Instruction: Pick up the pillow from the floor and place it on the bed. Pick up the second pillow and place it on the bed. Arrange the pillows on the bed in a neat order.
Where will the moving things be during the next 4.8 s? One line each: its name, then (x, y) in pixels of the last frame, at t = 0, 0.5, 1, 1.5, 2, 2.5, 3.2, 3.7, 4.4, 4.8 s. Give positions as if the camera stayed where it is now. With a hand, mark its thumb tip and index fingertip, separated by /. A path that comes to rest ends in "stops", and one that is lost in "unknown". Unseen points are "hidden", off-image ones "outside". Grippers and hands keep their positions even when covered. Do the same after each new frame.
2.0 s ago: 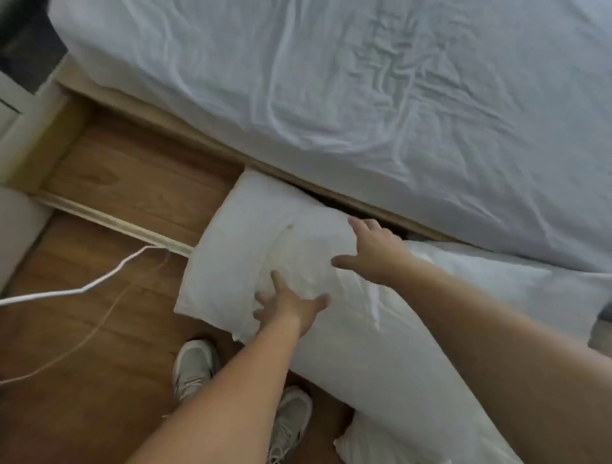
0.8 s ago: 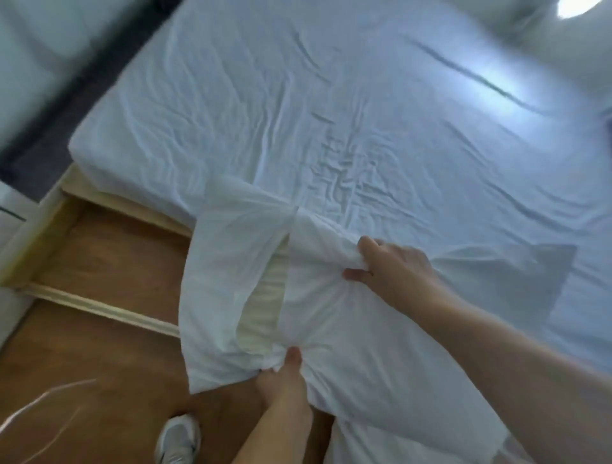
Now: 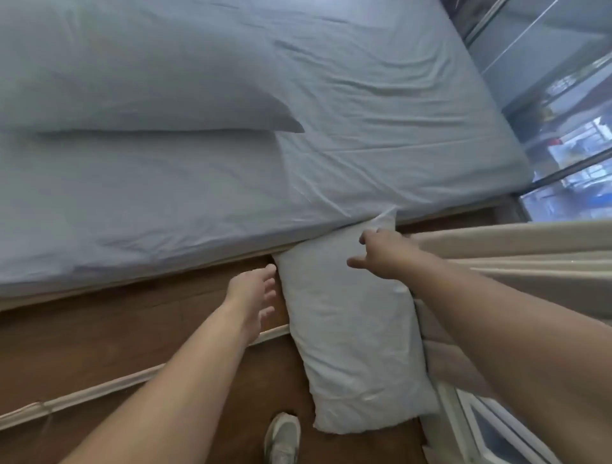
white pillow: (124, 72) (124, 72) (124, 72) (124, 72) (124, 72) (124, 72) (124, 72) (138, 51) (147, 37) outside
white pillow: (354, 325) (345, 310) (369, 293) (294, 43) (251, 73) (231, 72) (244, 78) outside outside outside
left hand: (276, 269)/(277, 269) (340, 314)/(295, 312) (344, 312)/(326, 318) outside outside outside outside outside (79, 30)/(69, 2) outside
right hand: (345, 259)/(364, 243) (367, 315)/(401, 298) (426, 295)/(437, 297) outside outside outside outside outside (133, 15)/(146, 17) outside

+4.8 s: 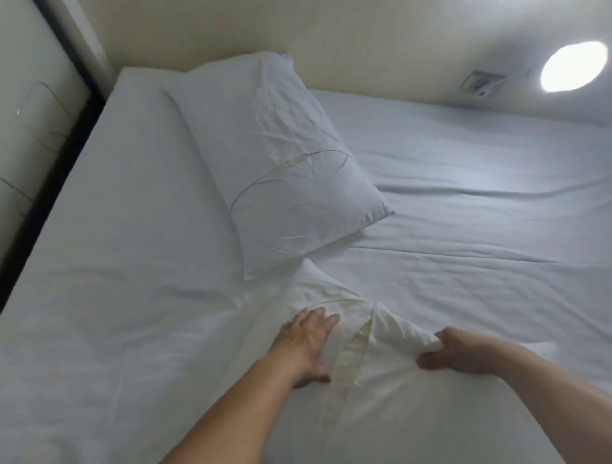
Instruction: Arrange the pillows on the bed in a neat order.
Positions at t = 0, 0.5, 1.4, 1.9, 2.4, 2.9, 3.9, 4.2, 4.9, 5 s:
white pillow: (397, 407) (313, 237) stops
white pillow: (277, 163) (277, 163) (281, 169) (278, 175) (203, 143) (120, 219) (186, 228) (190, 224) (175, 207) (184, 210)
left hand: (331, 378)/(337, 310) (289, 250)/(278, 206) (284, 221)/(276, 177) (270, 230)/(263, 189) (79, 70)/(93, 84) (44, 163)/(37, 173) (164, 234)/(164, 178) (142, 246)/(156, 213) (109, 179)/(93, 166) (127, 207)/(92, 208)
right hand: (418, 367)/(434, 364) (342, 237)/(353, 214) (289, 175)/(322, 150) (298, 174)/(320, 166) (97, 180)/(98, 153) (59, 203)/(65, 177) (180, 204)/(190, 207) (207, 197)/(208, 166) (218, 181)/(238, 181) (208, 206)/(233, 220)

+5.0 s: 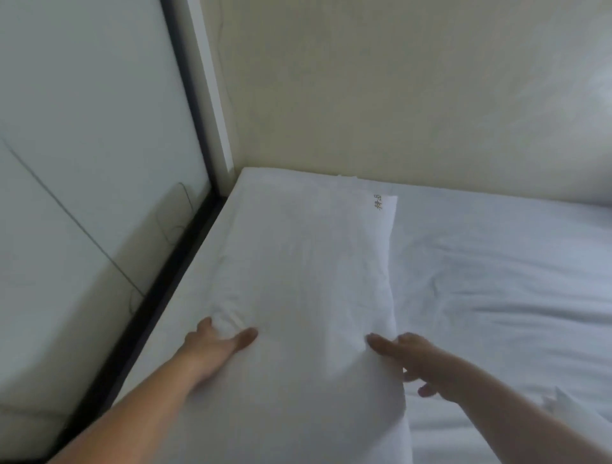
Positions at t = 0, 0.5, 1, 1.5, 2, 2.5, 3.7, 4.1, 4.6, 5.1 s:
white pillow: (583, 421) (583, 421) (583, 421) (583, 421) (583, 421) (583, 421) outside hidden outside outside
white pillow: (301, 320) (294, 305) (293, 295) (281, 313) (268, 448) stops
left hand: (261, 330)/(212, 319) (241, 230)/(218, 220) (229, 322)/(194, 326) (198, 342)/(161, 342) (328, 430)/(320, 364) outside outside unknown
right hand: (364, 339)/(381, 354) (376, 255)/(386, 245) (351, 309)/(362, 342) (359, 325)/(388, 339) (420, 449)/(433, 414) outside outside unknown

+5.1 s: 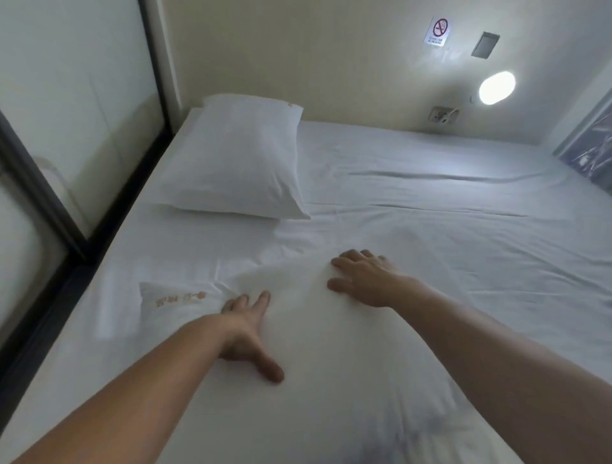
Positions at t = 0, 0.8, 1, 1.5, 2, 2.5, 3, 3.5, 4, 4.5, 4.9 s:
white pillow: (311, 364) (319, 351) (323, 345) (267, 294) (278, 296) (287, 311) (231, 350) (205, 379) (200, 362) (200, 311) (196, 320)
left hand: (285, 375)/(265, 288) (301, 366)/(300, 355) (303, 409)/(301, 373) (186, 261)/(178, 247) (255, 297)/(187, 336) (228, 304)/(207, 313) (160, 309)/(106, 332) (135, 319)/(117, 336) (166, 357)/(136, 333) (156, 322)/(129, 290) (133, 416)/(129, 426)
right hand: (330, 280)/(333, 261) (285, 294)/(298, 265) (293, 273)/(306, 274) (302, 219)/(312, 219) (300, 259)/(320, 254) (323, 258)/(328, 268) (293, 268)/(299, 286) (277, 321)/(305, 326) (212, 315)/(225, 278) (242, 286)/(267, 256) (168, 393)/(159, 402)

